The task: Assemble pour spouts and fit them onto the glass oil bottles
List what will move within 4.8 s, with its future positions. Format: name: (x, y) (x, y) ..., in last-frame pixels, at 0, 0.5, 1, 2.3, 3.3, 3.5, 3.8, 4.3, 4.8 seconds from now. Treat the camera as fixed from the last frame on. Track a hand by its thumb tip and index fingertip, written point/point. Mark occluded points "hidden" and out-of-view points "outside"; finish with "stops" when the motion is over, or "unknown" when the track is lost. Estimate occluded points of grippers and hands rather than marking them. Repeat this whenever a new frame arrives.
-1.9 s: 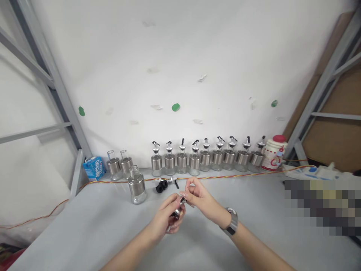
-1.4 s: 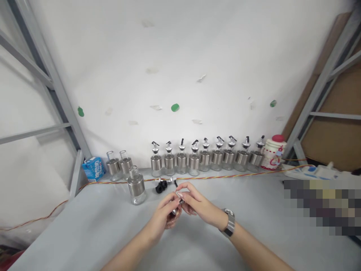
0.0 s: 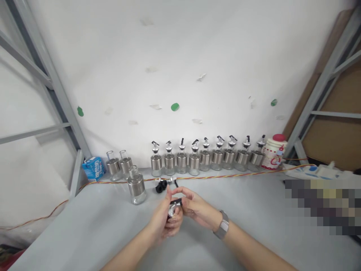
chrome pour spout with black lever: (174, 208) (173, 201) (167, 204) (132, 162) (163, 177) (164, 178) (165, 177) stops
glass oil bottle with steel sleeve: (136, 187) (136, 187) (136, 187) (136, 186) (165, 203) stops
left hand: (169, 188)/(176, 212) (175, 190)/(179, 193) (173, 190)/(168, 207) (128, 156)/(133, 158) (161, 169)/(170, 174) (162, 171)/(170, 175) (163, 170)/(171, 176) (163, 174)/(171, 177) (168, 182)/(174, 177)
right hand: (182, 196)/(173, 194) (184, 189)/(184, 196) (182, 210)/(184, 212) (179, 211)/(183, 213) (171, 212)/(175, 200) (171, 212)/(174, 200) (170, 214)/(176, 208) (170, 214)/(178, 210) (170, 213)/(178, 211)

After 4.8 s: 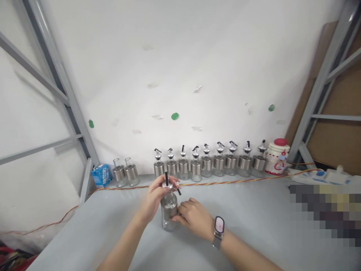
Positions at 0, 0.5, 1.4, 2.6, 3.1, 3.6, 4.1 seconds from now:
left hand: (169, 187)/(175, 183) (172, 183)/(177, 182) (176, 191)/(175, 179) (168, 187)/(171, 186) (170, 187)/(174, 190) (180, 201)/(172, 189) (171, 212)/(162, 192)

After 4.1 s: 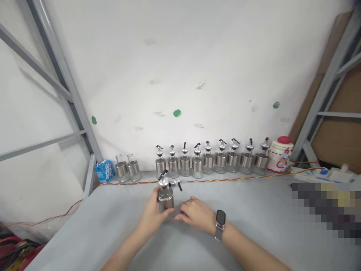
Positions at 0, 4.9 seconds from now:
chrome pour spout with black lever: (164, 180) (143, 154)
glass oil bottle with steel sleeve: (166, 202) (146, 167)
glass oil bottle with steel sleeve: (133, 169) (136, 177)
left hand: (172, 207)/(163, 187) (146, 179)/(133, 175)

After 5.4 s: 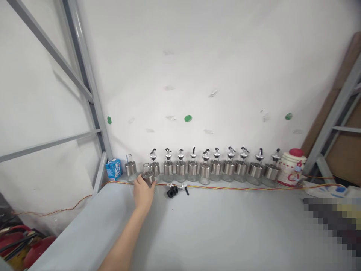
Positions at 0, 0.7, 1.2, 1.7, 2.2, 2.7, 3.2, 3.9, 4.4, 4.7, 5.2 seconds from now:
black spout stopper: (170, 193) (170, 193) (170, 194) (168, 193) (168, 195) (176, 199) (184, 204) (184, 202) (186, 203) stops
chrome spout top: (182, 187) (182, 187) (182, 188) (189, 184) (201, 191) (198, 193) (191, 197) (190, 200) (190, 204) stops
left hand: (154, 180)/(142, 175) (161, 181)/(159, 173) (173, 199)/(173, 189) (170, 197)/(171, 190) (170, 195)/(173, 194) (178, 190)/(183, 194) (189, 211)/(186, 200) (188, 208)/(185, 208) (188, 205)/(185, 209) (188, 211)/(184, 212) (186, 210)/(184, 209)

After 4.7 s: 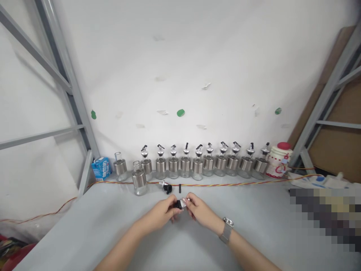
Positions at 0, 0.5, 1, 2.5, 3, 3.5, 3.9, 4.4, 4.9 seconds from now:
black spout stopper: (178, 204) (176, 202) (178, 206) (176, 202) (177, 202) (178, 201) (176, 196) (180, 201) (180, 204)
left hand: (181, 209)/(176, 210) (178, 208)/(177, 207) (181, 210)/(179, 212) (178, 199)/(176, 208) (182, 202)/(180, 208) (183, 203)/(181, 209) (183, 201)/(183, 203) (175, 192)/(182, 211) (178, 194)/(182, 208)
right hand: (183, 198)/(188, 205) (182, 198)/(186, 207) (183, 199)/(187, 209) (182, 196)/(185, 207) (182, 197)/(187, 210) (182, 196)/(186, 207) (184, 193)/(185, 203) (186, 190)/(192, 207) (184, 193)/(187, 214)

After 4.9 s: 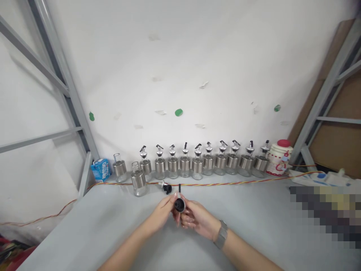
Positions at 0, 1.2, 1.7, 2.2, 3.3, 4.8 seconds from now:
chrome spout top: (182, 202) (180, 197) (181, 197) (180, 196) (179, 196) (177, 197)
left hand: (177, 195)/(181, 208) (178, 195)/(176, 206) (179, 197)/(176, 208) (177, 194)/(179, 204) (179, 200)/(180, 197) (176, 196)/(174, 192)
right hand: (183, 193)/(186, 214) (184, 196)/(181, 206) (183, 198)/(185, 208) (185, 193)/(183, 205) (185, 193)/(181, 195) (181, 205)/(179, 194)

